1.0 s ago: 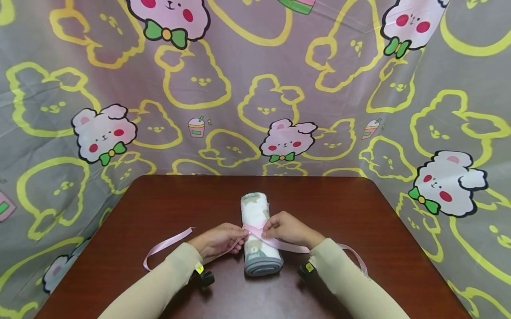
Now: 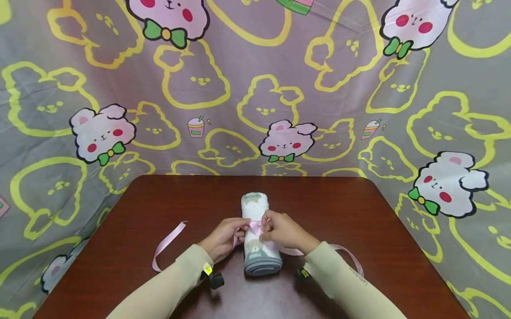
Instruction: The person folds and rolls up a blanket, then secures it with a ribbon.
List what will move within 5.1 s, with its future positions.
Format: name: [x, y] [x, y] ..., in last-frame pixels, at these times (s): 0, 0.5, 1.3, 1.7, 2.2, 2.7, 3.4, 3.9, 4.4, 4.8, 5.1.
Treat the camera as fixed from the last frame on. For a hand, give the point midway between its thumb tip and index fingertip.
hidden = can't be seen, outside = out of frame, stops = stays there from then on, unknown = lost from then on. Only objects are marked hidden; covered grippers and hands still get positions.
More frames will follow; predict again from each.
left hand: [250, 223] [252, 223] [255, 225] [253, 225] [254, 228] [254, 228] [254, 229] [251, 230] [242, 237] [238, 235] [233, 230]
right hand: [262, 233] [261, 222] [260, 220] [260, 217] [260, 209] [267, 200] [274, 190] [316, 174] [338, 190] [351, 199] [359, 208]

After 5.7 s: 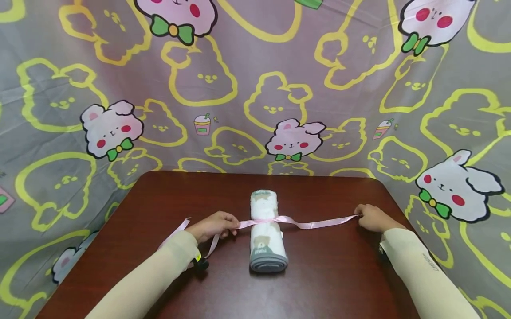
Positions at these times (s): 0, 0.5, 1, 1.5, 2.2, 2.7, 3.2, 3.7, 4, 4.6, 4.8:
left hand: [239, 228] [250, 225] [243, 225] [240, 226] [238, 229] [237, 220] [239, 219] [247, 206] [253, 207] [259, 209] [258, 208]
right hand: [359, 218] [288, 214] [280, 212] [286, 218] [289, 215] stops

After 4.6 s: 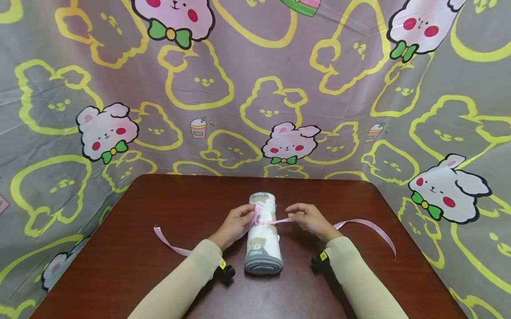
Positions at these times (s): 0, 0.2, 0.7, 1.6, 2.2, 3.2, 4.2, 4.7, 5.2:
right hand: [287, 214] [288, 214] [295, 216] [351, 208] [408, 178] [292, 130] [220, 173] [236, 180] [270, 197]

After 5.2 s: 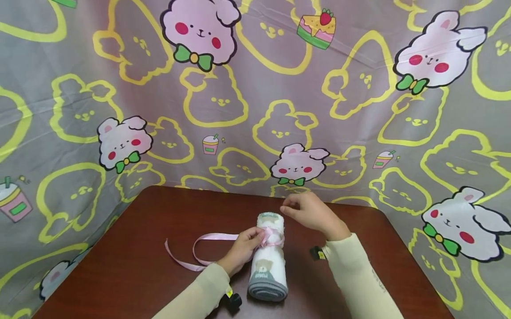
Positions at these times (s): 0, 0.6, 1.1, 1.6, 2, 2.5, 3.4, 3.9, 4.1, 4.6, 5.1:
left hand: [266, 236] [267, 236] [267, 238] [266, 239] [261, 236] [254, 225] [236, 234] [200, 232] [181, 223] [165, 213] [199, 227]
right hand: [280, 212] [271, 233] [272, 233] [269, 238] [270, 241] [267, 242] [270, 241] stops

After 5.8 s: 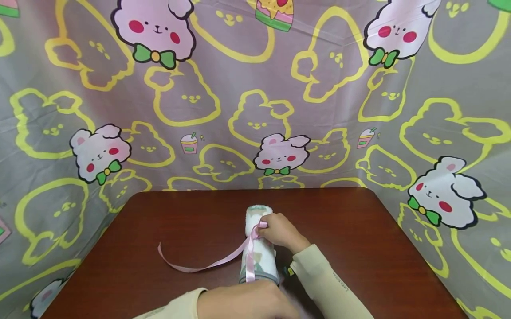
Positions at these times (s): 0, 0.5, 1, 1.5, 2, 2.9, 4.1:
left hand: outside [273, 273] [249, 229] [254, 231] stops
right hand: [259, 232] [258, 232] [257, 232] [256, 232] [257, 231] [259, 228] [263, 252]

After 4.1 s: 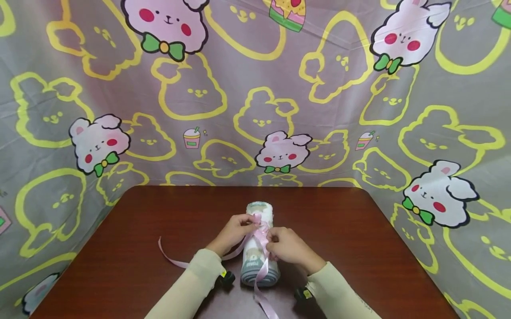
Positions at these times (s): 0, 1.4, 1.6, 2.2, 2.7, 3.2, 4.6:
right hand: [267, 248] [303, 235] [275, 233] [272, 243] [267, 242] [263, 232] [262, 227]

